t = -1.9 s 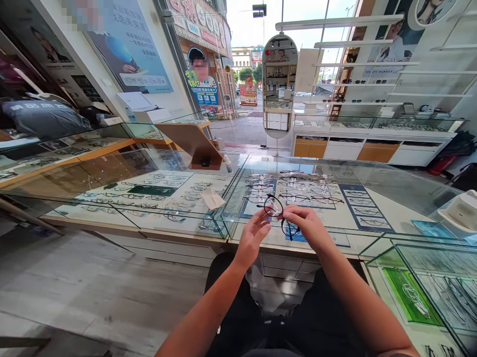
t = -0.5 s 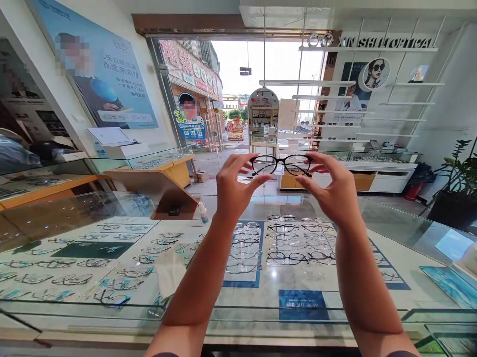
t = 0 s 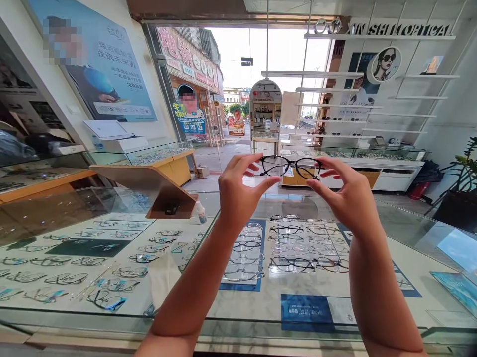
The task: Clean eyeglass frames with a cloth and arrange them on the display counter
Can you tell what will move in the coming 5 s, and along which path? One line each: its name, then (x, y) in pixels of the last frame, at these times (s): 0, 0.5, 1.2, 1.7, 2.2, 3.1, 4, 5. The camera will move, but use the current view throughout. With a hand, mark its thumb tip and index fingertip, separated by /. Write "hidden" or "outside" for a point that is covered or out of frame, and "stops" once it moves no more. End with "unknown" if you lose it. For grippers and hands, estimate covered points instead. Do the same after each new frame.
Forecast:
black round eyeglasses: (291, 166) (294, 169) (290, 168) (283, 167) (283, 168) (271, 170) (252, 206) (255, 206)
left hand: (283, 179)/(265, 156) (287, 182)/(270, 161) (281, 179)/(266, 160) (273, 176)/(261, 158) (271, 176)/(259, 158) (270, 166)/(269, 181) (251, 210)/(248, 210) (253, 211)/(251, 209)
right hand: (308, 179)/(313, 160) (308, 183)/(312, 163) (305, 181)/(310, 163) (298, 181)/(304, 163) (296, 181)/(302, 163) (278, 185)/(280, 171) (278, 188)/(281, 167) (280, 186)/(278, 175)

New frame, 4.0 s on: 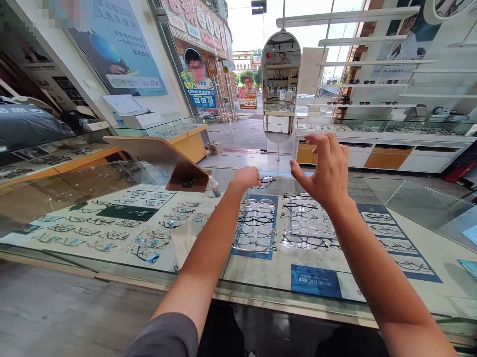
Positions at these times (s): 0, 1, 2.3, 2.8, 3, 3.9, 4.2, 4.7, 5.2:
black round eyeglasses: (264, 181) (266, 182) (279, 146) (278, 130) (280, 131) (262, 192) (262, 193) (263, 194) (264, 196)
left hand: (262, 186)/(259, 186) (265, 187)/(262, 185) (281, 147)/(277, 155) (279, 129)/(273, 146) (281, 130)/(277, 145) (263, 197)/(261, 193) unknown
right hand: (294, 162)/(299, 135) (296, 160)/(295, 146) (295, 157)/(302, 162) (283, 159)/(279, 174) (281, 157)/(284, 174) (301, 163)/(304, 179) (298, 167)/(304, 181) (334, 225)/(339, 228) (396, 297)/(400, 275)

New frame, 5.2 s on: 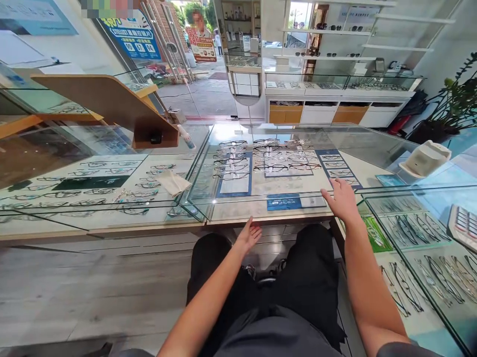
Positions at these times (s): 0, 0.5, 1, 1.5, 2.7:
white drawer with wooden front: (268, 220) (270, 221) (273, 229) (278, 234) (278, 234)
left hand: (257, 214)/(256, 225) (254, 217)/(253, 225) (254, 234)/(253, 244) (277, 262)/(278, 265) (238, 214)/(222, 195)
right hand: (324, 188)/(330, 179) (323, 190)/(331, 179) (325, 178)/(329, 181) (326, 169)/(333, 173) (297, 139)/(301, 142)

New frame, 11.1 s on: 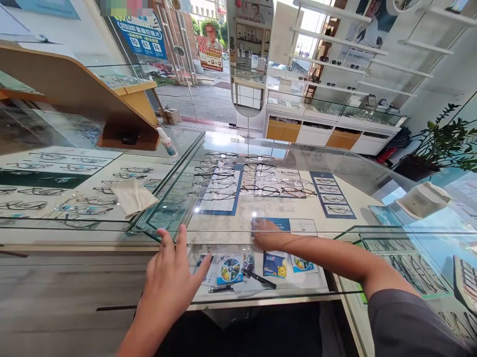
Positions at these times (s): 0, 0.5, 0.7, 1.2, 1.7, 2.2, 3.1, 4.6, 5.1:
brown-rimmed eyeglasses: (299, 192) (299, 192) (294, 191) (294, 191) (293, 276) (298, 213) stops
left hand: (206, 251)/(180, 227) (205, 254)/(184, 229) (204, 256)/(186, 230) (206, 256)/(188, 230) (207, 257)/(189, 231) (208, 258)/(192, 232) (208, 257)/(196, 237) (207, 260)/(198, 241) (206, 255)/(208, 239)
right hand: (252, 242)/(254, 242) (303, 189)/(303, 188) (300, 190)/(300, 191) (299, 187)/(298, 190) (300, 280)/(299, 285) (299, 214)/(300, 215) (302, 214)/(302, 214) (290, 202)/(292, 203) (270, 264)/(296, 265)

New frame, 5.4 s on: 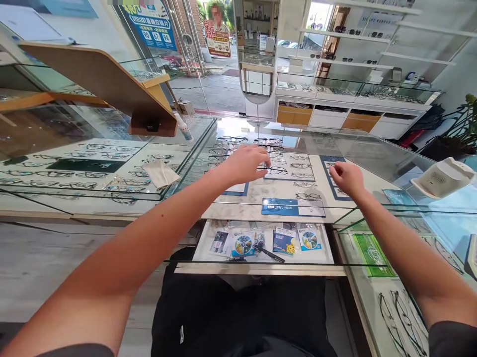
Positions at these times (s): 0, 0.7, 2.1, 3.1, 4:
dark-rimmed eyeglasses: (271, 171) (272, 169) (279, 193) stops
left hand: (266, 171)/(266, 170) (268, 169)/(267, 169) (273, 191)/(275, 193) (279, 193)/(274, 193) (283, 189)/(279, 189)

